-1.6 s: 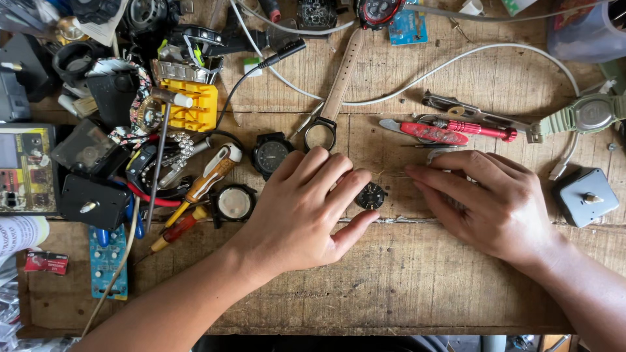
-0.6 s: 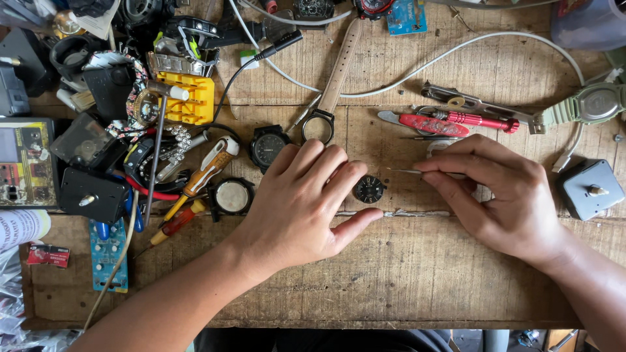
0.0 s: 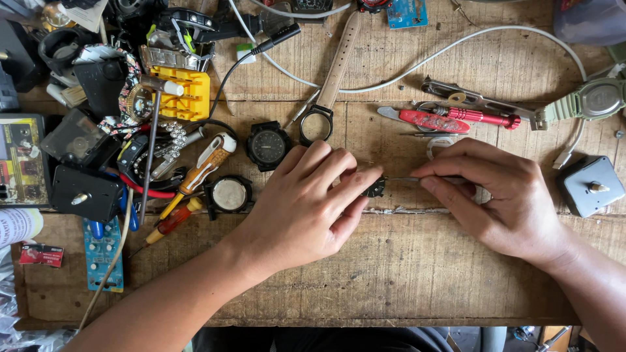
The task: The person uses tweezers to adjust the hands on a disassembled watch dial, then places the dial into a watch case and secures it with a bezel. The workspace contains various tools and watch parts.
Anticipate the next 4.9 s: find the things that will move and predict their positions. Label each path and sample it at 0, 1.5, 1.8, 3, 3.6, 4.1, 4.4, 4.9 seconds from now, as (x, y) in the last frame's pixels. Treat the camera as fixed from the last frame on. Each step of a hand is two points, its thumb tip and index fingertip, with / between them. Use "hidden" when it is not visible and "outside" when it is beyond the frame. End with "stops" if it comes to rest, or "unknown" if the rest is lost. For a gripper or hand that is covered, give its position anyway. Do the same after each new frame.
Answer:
metal tweezers: (430, 179) (430, 183) (430, 183) (431, 183) (433, 183) (434, 181) (439, 177) (442, 172)
left hand: (365, 197)/(376, 169) (365, 192)/(377, 170) (374, 197)/(379, 166) (368, 191)/(374, 173) (369, 190)/(374, 172) (372, 190)/(374, 170) (377, 192)/(366, 170) (390, 209)/(368, 160)
right hand: (428, 180)/(416, 173) (414, 186)/(409, 181) (413, 186)/(408, 184) (412, 186)/(409, 184) (413, 185)/(410, 183) (416, 186)/(412, 181) (425, 185)/(420, 174) (432, 181)/(425, 166)

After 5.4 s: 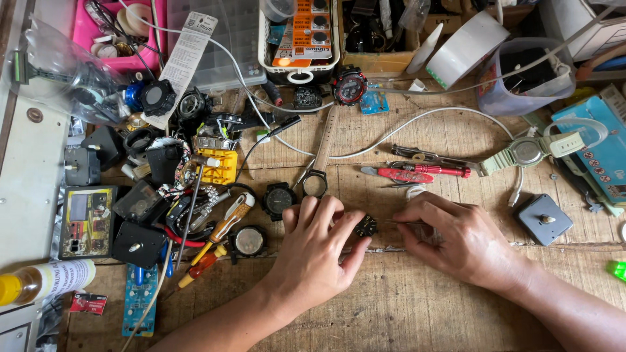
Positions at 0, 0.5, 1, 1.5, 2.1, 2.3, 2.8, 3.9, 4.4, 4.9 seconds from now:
metal tweezers: (413, 222) (410, 225) (407, 225) (404, 226) (403, 226) stops

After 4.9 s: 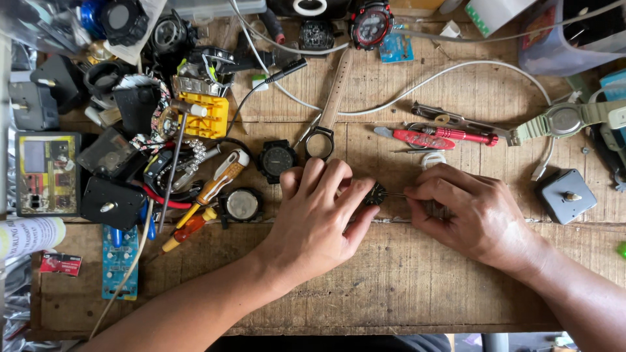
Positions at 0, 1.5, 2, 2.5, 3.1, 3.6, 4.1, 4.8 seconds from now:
metal tweezers: (415, 198) (419, 195) (419, 203) hidden hidden hidden (389, 193) (391, 192)
right hand: (412, 200)/(414, 194) (410, 204)/(406, 185) (401, 207)/(395, 188) (405, 204)/(391, 191) (413, 205)/(389, 192) (408, 205)/(389, 189) (407, 198)/(395, 187) (405, 195)/(394, 186)

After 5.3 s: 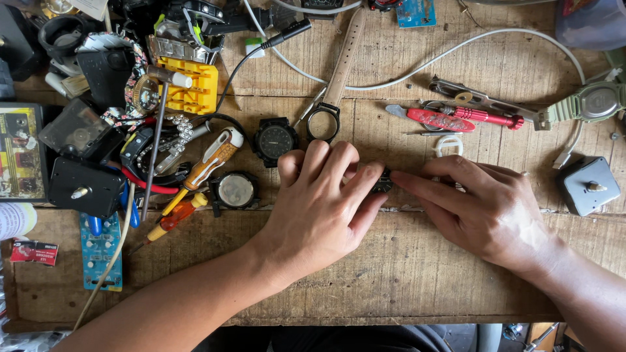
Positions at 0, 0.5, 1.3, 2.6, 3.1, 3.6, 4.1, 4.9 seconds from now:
small black watch dial: (382, 180) (382, 180) (382, 181) (382, 180) (381, 180) (385, 181) (394, 183) (412, 193)
metal tweezers: (437, 180) (437, 180) (437, 180) (437, 182) (432, 189) (430, 185) (449, 182) (455, 191)
left hand: (382, 196)/(371, 171) (381, 197)/(369, 172) (382, 195)/(370, 173) (382, 196)/(371, 171) (379, 197)/(372, 172) (385, 197)/(378, 170) (401, 202)/(385, 172) (419, 226)/(421, 177)
right hand: (427, 188)/(399, 175) (423, 187)/(400, 178) (419, 178)/(394, 173) (419, 188)/(397, 182) (427, 192)/(394, 181) (433, 201)/(399, 179) (429, 196)/(433, 166) (439, 205)/(440, 181)

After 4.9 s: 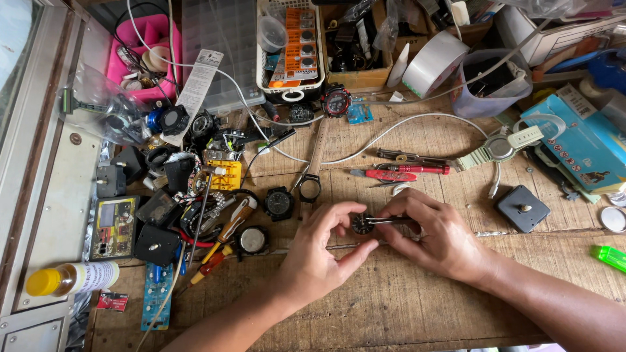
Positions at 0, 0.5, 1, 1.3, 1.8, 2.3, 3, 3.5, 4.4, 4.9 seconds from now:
metal tweezers: (392, 220) (396, 220) (393, 219) (393, 222) (392, 229) (412, 237) (413, 235) (412, 236) stops

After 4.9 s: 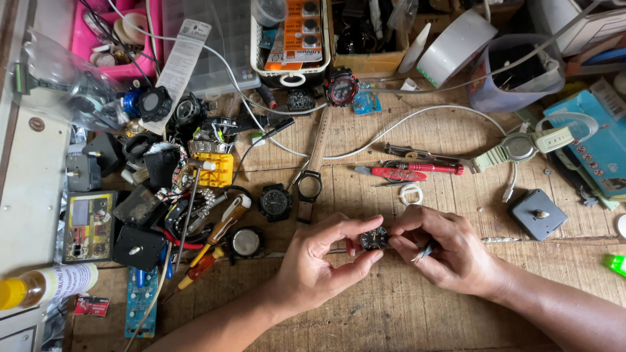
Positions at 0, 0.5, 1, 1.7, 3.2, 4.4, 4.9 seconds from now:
metal tweezers: (424, 252) (423, 255) (422, 257) (422, 259) (409, 236) (411, 256) (423, 245)
right hand: (396, 241)/(397, 236) (395, 247)/(396, 237) (394, 247)/(397, 237) (395, 248)/(397, 238) (402, 244)/(394, 224) (398, 259)/(397, 239) (408, 251)/(395, 232)

